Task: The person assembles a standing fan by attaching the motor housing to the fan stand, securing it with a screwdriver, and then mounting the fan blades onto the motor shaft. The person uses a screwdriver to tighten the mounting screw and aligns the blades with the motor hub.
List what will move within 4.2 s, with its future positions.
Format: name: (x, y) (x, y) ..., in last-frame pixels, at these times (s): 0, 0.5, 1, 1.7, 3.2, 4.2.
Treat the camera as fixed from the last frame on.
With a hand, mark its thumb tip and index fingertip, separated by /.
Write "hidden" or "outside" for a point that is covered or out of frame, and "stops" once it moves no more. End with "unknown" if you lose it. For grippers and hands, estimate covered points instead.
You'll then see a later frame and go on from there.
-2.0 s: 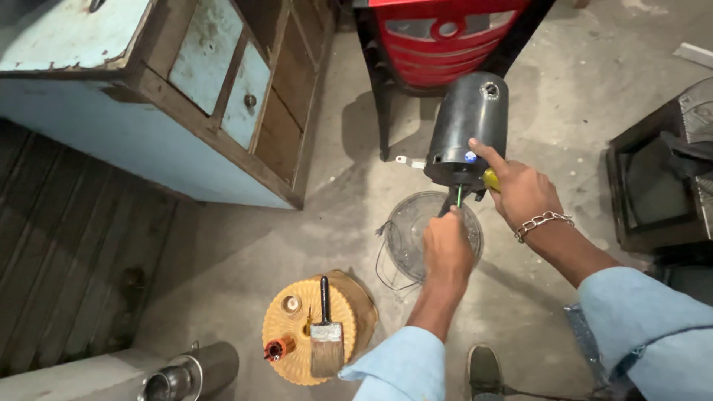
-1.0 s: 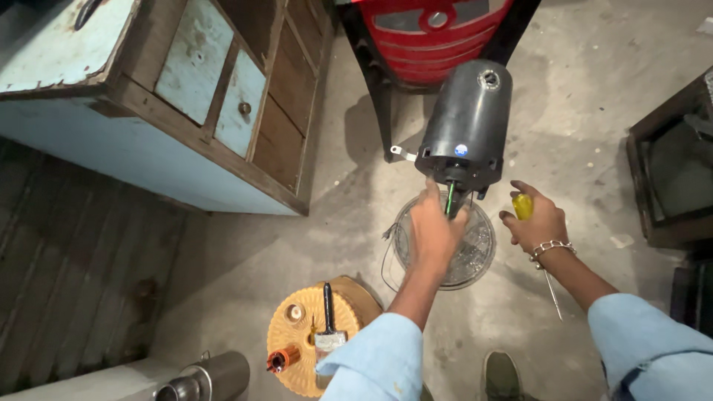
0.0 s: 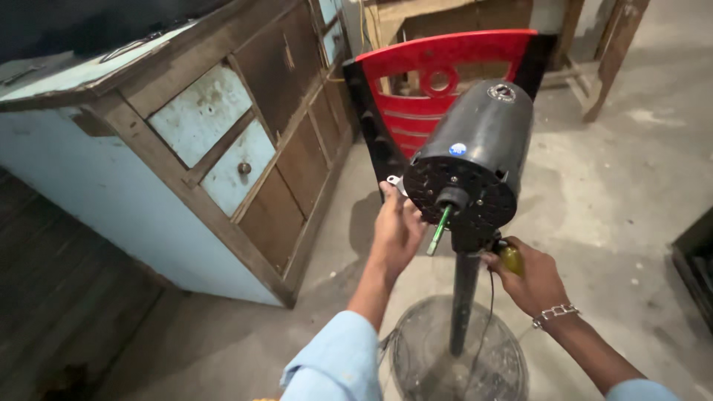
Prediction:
black fan motor housing: (470, 159) (470, 143) (483, 126) (480, 135) (452, 150) (433, 152)
yellow-handled screwdriver: (513, 262) (512, 247) (512, 234) (513, 230) (488, 242) (524, 192)
left hand: (383, 181)/(415, 171) (430, 154)/(444, 169) (460, 152)/(468, 161) (420, 171)/(463, 163) (404, 152)/(428, 143) (367, 182)/(397, 168)
right hand: (484, 257)/(500, 252) (483, 248)/(495, 247) (495, 240)/(497, 230) (489, 235)/(499, 234) (465, 235)/(484, 200) (510, 195)/(509, 178)

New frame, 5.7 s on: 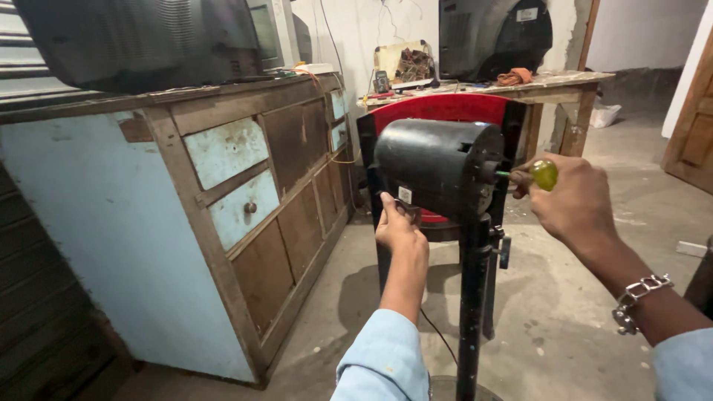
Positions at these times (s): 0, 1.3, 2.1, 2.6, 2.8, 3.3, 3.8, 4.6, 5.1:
black fan motor housing: (438, 167) (433, 167) (445, 163) (465, 161) (467, 162) (463, 164) (462, 166) (468, 159) (469, 157)
yellow-handled screwdriver: (544, 176) (537, 181) (535, 182) (495, 193) (486, 198) (545, 245) (517, 290) (520, 267) (520, 269)
left hand: (382, 193)/(396, 200) (390, 182)/(416, 166) (424, 173)/(418, 176) (471, 212)/(458, 190) (463, 212)/(456, 197) (457, 211)/(460, 197) (459, 212)/(462, 209) (519, 201)/(413, 164) (511, 206)/(409, 164)
right hand: (527, 182)/(524, 170) (524, 185)/(522, 171) (513, 177)/(523, 176) (483, 190)/(497, 192) (469, 197)/(484, 190) (511, 238)/(524, 245) (488, 266)/(492, 248) (495, 243)/(499, 267) (493, 245)/(495, 265)

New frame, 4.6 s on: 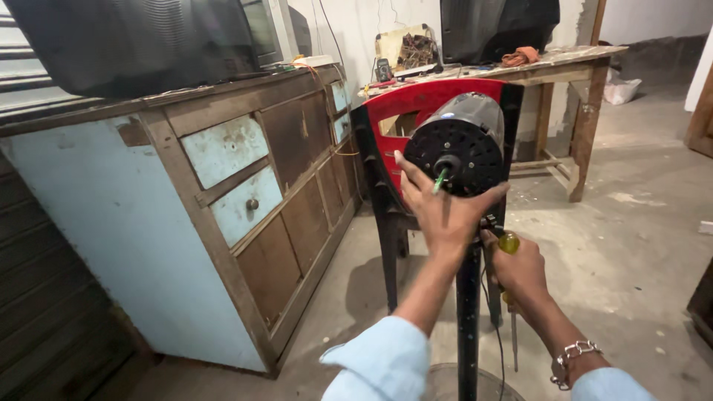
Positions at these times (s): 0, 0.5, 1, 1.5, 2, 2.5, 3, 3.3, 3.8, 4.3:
black fan motor housing: (458, 147) (459, 148) (461, 150) (446, 166) stops
yellow-handled screwdriver: (509, 256) (511, 259) (508, 255) (507, 281) (444, 328) (380, 337) outside outside outside outside
left hand: (501, 190)/(393, 156) (493, 195)/(390, 157) (488, 203)/(410, 152) (447, 269)/(399, 217) (434, 304)/(420, 254) (378, 323)/(360, 272) outside/(177, 394) outside outside outside
right hand: (483, 233)/(488, 257) (482, 235)/(485, 255) (486, 238)/(486, 253) (485, 264)/(500, 271) (428, 313)/(430, 292) (366, 332)/(375, 321) outside outside outside outside

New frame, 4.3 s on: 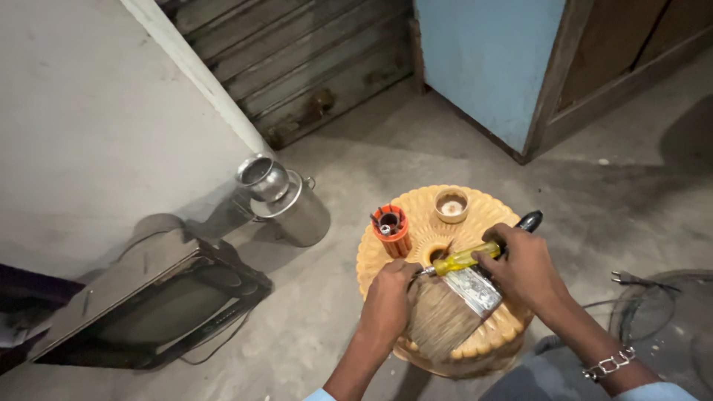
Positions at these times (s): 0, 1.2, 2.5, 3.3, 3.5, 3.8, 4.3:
yellow-handled screwdriver: (457, 262) (470, 253) (470, 253) hidden hidden hidden hidden
left hand: (416, 287)/(421, 271) (526, 340)/(511, 266) unknown
right hand: (476, 255)/(489, 236) (536, 301)/(537, 252) unknown

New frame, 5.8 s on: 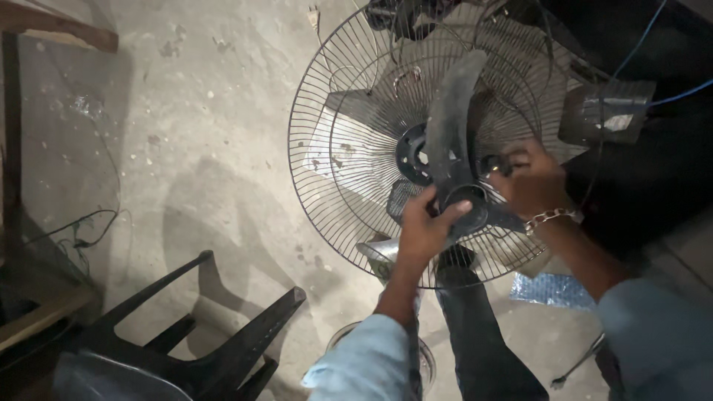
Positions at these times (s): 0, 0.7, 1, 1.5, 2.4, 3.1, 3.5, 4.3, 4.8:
dark three-blade fan propeller: (465, 208) (331, 181) (332, 198) (372, 192) (390, 216) (363, 215) (354, 243) (337, 248) (331, 224)
round wire fan guard: (427, 154) (427, 154) (427, 154) (427, 154) (427, 154) (427, 154) (427, 154) (436, 141) (431, 149)
black plastic fan lock nuts: (495, 167) (499, 141) (461, 149) (473, 155) (428, 185) (363, 220) (471, 180) (587, 170) (615, 178)
left hand: (475, 198)/(460, 176) (321, 165)/(324, 168) (330, 182)/(327, 177) (376, 175)/(370, 170) (375, 210)/(381, 207) (358, 210)/(364, 209) (350, 221)/(350, 225) (334, 226)/(325, 228) (320, 202)/(313, 215)
right hand: (491, 174)/(506, 150) (481, 162)/(495, 139) (458, 179)/(468, 128) (460, 167)/(481, 137) (435, 177)/(418, 155) (369, 233)/(364, 168) (457, 165)/(468, 153) (590, 153)/(621, 155) (576, 170)/(595, 166)

